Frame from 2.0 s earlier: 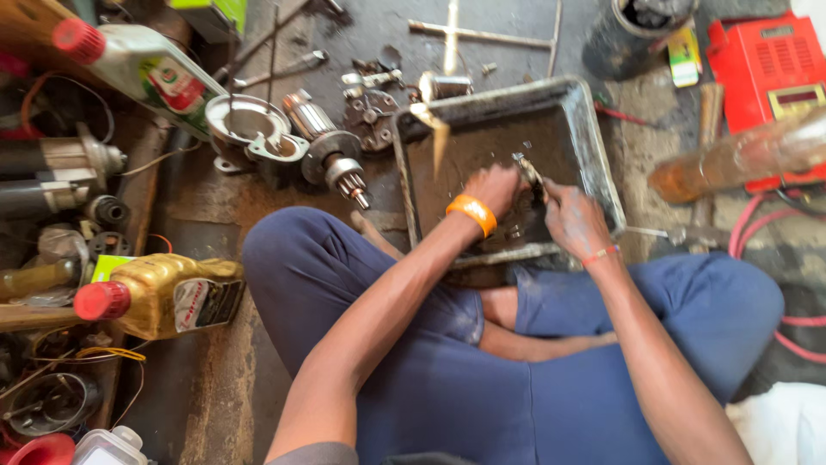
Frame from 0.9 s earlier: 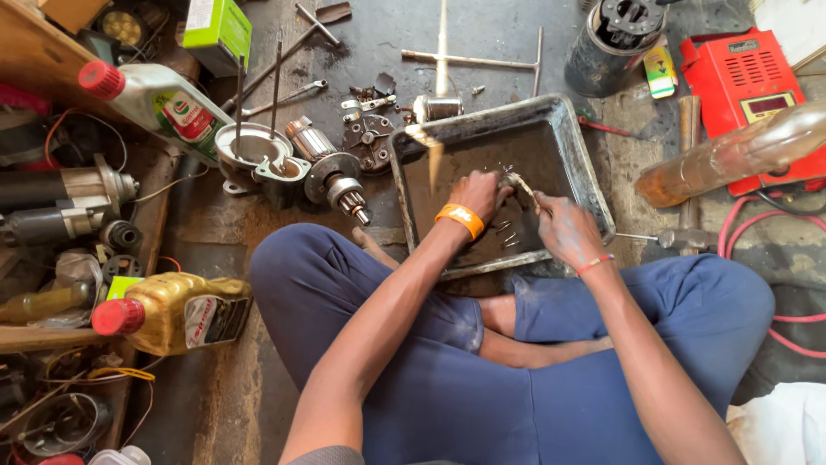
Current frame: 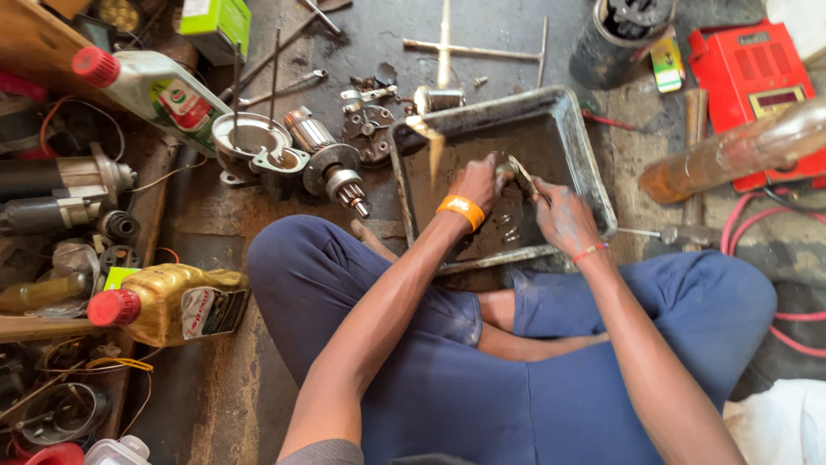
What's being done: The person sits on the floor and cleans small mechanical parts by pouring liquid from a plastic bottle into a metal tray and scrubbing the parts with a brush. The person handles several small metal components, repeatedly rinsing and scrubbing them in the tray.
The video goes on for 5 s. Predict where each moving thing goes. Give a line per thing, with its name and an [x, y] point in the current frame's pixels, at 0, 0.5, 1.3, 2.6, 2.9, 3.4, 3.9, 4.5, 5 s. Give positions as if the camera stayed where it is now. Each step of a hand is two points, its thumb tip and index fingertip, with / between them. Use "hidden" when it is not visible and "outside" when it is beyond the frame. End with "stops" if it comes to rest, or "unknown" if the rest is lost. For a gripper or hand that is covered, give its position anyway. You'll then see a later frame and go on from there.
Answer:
cream toothbrush: [527, 177] [523, 187] [532, 175] [551, 178] [527, 174] [535, 183] [557, 180] [541, 184] [541, 185]
left hand: [505, 175]/[491, 166] [507, 170]/[491, 173] [502, 171]/[483, 175] [499, 178]/[480, 176] [504, 179]/[497, 171] [509, 181]/[503, 167] [506, 178]/[496, 146] [513, 175]/[496, 172] [500, 176]/[491, 164]
right hand: [541, 197]/[534, 183] [540, 207]/[532, 189] [544, 193]/[538, 183] [562, 197]/[555, 184] [540, 190]/[537, 190] [547, 202]/[545, 202] [575, 202]/[569, 190] [548, 199]/[546, 192] [554, 203]/[550, 191]

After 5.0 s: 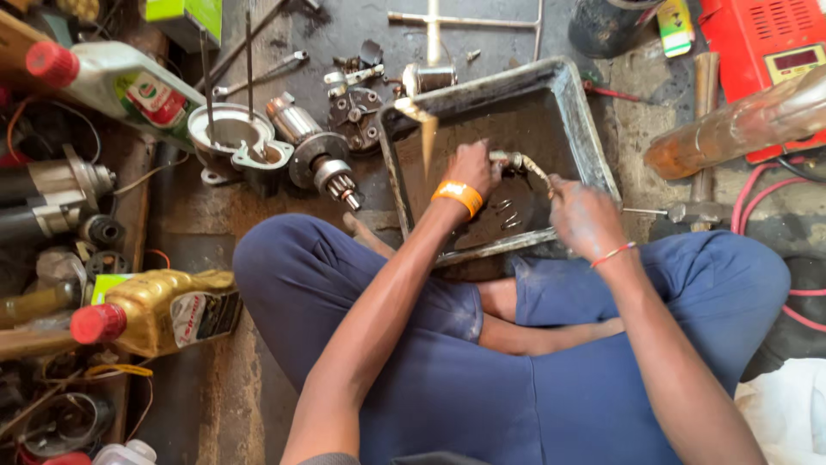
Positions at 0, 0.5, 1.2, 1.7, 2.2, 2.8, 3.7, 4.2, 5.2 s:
cream toothbrush: [539, 173] [541, 172] [542, 202] [536, 196] [521, 169] [537, 163] [514, 180] [531, 158] [518, 176]
left hand: [496, 163]/[486, 150] [512, 183]/[513, 154] [521, 180]/[496, 157] [487, 178]/[478, 164] [482, 163]/[480, 161] [489, 164]/[479, 168] [493, 176]/[481, 168] [489, 175]/[485, 165] [486, 151]/[491, 178]
right hand: [554, 192]/[549, 179] [559, 192]/[554, 174] [552, 214]/[549, 196] [543, 207]/[542, 194] [542, 189]/[534, 181] [546, 185]/[539, 182] [532, 195]/[523, 178] [542, 181]/[541, 174] [540, 196]/[535, 180]

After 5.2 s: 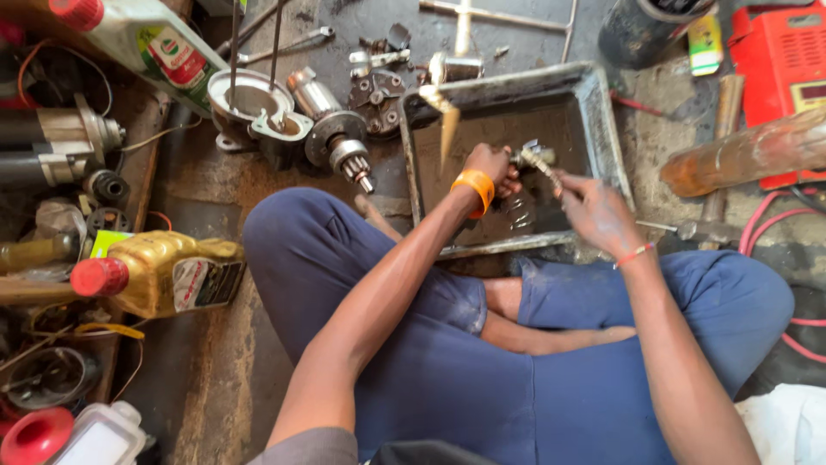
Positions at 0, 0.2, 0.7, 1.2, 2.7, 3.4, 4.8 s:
cream toothbrush: [543, 169] [558, 162] [545, 195] [562, 154] [556, 152] [560, 161] [540, 152]
cylindrical metal shaft: [527, 158] [529, 156] [528, 140] [526, 148] [526, 144] [532, 155] [522, 142]
left hand: [511, 143]/[513, 170] [517, 161]/[510, 169] [517, 152]/[503, 145] [515, 153]/[502, 164] [513, 147]/[506, 152] [505, 149]/[510, 135] [512, 132]/[494, 155]
right hand: [564, 192]/[560, 175] [570, 181]/[567, 167] [561, 207]/[560, 197] [577, 183]/[568, 169] [567, 178]/[560, 158] [571, 186]/[565, 167] [555, 184]/[550, 152]

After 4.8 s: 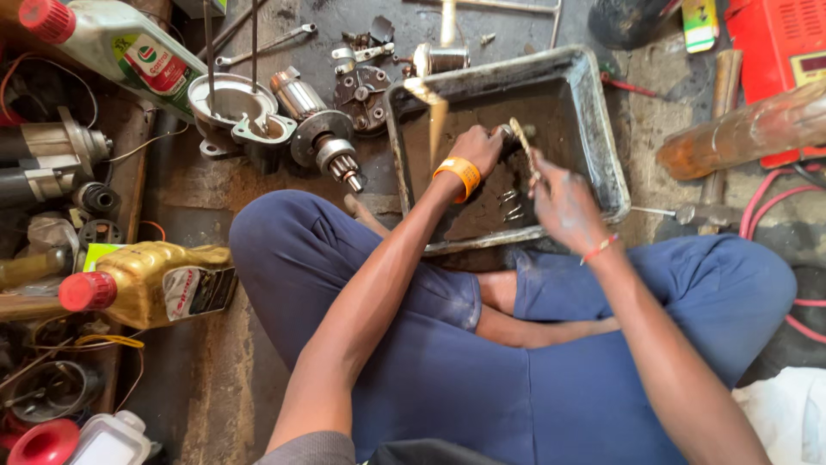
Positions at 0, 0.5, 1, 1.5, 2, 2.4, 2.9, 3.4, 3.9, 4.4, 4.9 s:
cream toothbrush: [527, 146] [541, 138] [549, 138] [542, 151] [545, 144] [544, 153] [539, 155] [536, 158] [534, 155] [545, 163] [531, 159]
cylindrical metal shaft: [511, 136] [510, 130] [518, 129] [517, 141] [515, 139] [516, 139] [516, 138] [518, 155] [516, 146] [524, 148] [516, 151]
left hand: [500, 126]/[484, 150] [500, 124]/[483, 150] [504, 126]/[487, 151] [515, 137]/[495, 142] [501, 145]/[499, 137] [500, 140]/[508, 127] [523, 145]/[512, 132] [536, 167]/[513, 140] [523, 157]/[511, 126] [526, 157]/[517, 126] [528, 160]/[515, 133]
right hand: [543, 178]/[537, 146] [552, 170]/[544, 151] [554, 168]/[551, 143] [552, 174]/[547, 148] [561, 174]/[551, 151] [560, 181]/[548, 155] [554, 180]/[547, 165] [546, 177]/[539, 170] [549, 177]/[545, 159] stops

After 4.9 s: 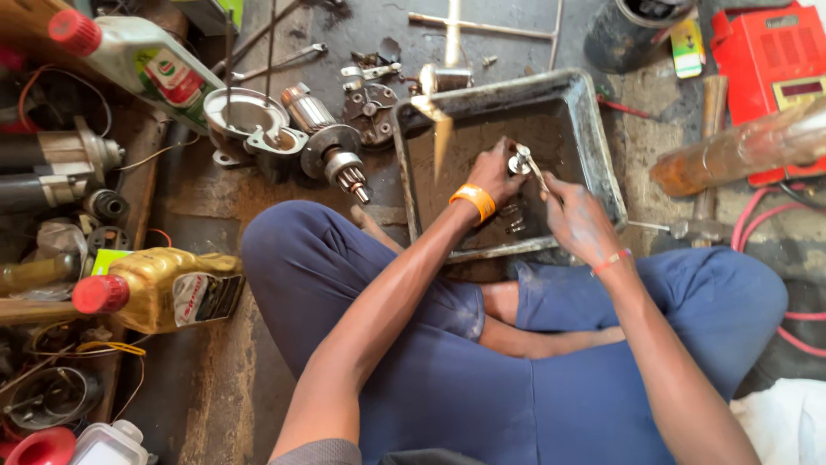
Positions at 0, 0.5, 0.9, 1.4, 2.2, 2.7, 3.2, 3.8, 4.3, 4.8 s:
cream toothbrush: [534, 169] [537, 170] [535, 166] [531, 161] [543, 179] [535, 176] [527, 162] [550, 178] [525, 171] [549, 177]
cylindrical metal shaft: [519, 163] [517, 159] [509, 155] [516, 157] [503, 157] [502, 163] [507, 161] [477, 168] [482, 168] [475, 156]
left hand: [530, 171]/[518, 146] [528, 172]/[516, 135] [524, 165]/[514, 148] [523, 167]/[514, 137] [510, 164]/[517, 150] [510, 168]/[504, 116] [519, 163]/[511, 125] [522, 171]/[504, 154] [512, 153]/[521, 134] [502, 160]/[489, 144]
right hand: [549, 190]/[545, 172] [548, 193]/[544, 177] [552, 193]/[547, 174] [544, 190]/[543, 172] [561, 198]/[556, 186] [543, 195]/[543, 174] [543, 189]/[541, 169] [574, 203]/[567, 184] [541, 198]/[538, 183] [562, 199]/[562, 181]

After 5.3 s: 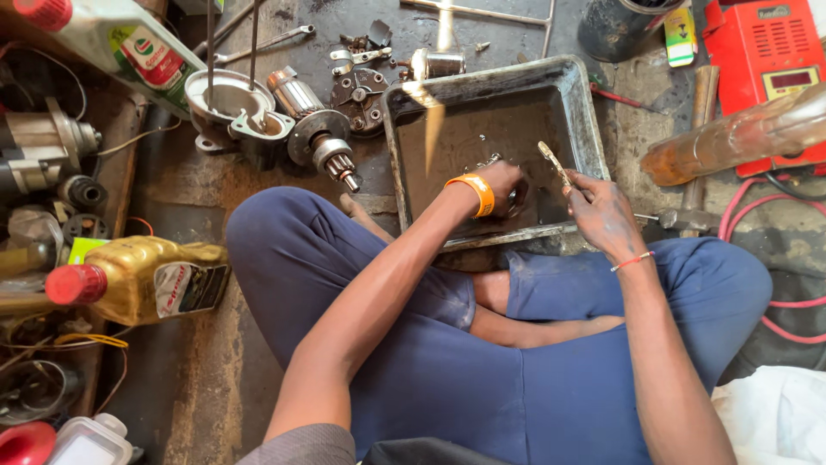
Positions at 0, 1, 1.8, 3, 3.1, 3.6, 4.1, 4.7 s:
cream toothbrush: [556, 164] [557, 159] [568, 168] [561, 166] [565, 166] [518, 162] [529, 140] [530, 138]
cylindrical metal shaft: [512, 200] [513, 213] [513, 213] [507, 169] [504, 152] [512, 146] [511, 127] [512, 125]
small metal coil spring: [509, 188] [515, 149] hidden hidden hidden hidden hidden hidden
left hand: [500, 206]/[513, 201] [513, 141]/[508, 129] [529, 181]/[526, 174] [487, 159]/[487, 157] [482, 152]/[482, 149] [486, 154]/[486, 151] [494, 149]/[489, 148] [496, 147]/[489, 150]
right hand: [567, 191]/[565, 173] [570, 181]/[565, 164] [579, 191]/[578, 169] [578, 192]/[573, 171] [579, 189]/[575, 166] [541, 188]/[532, 161] [543, 173]/[540, 154] [543, 166]/[538, 157]

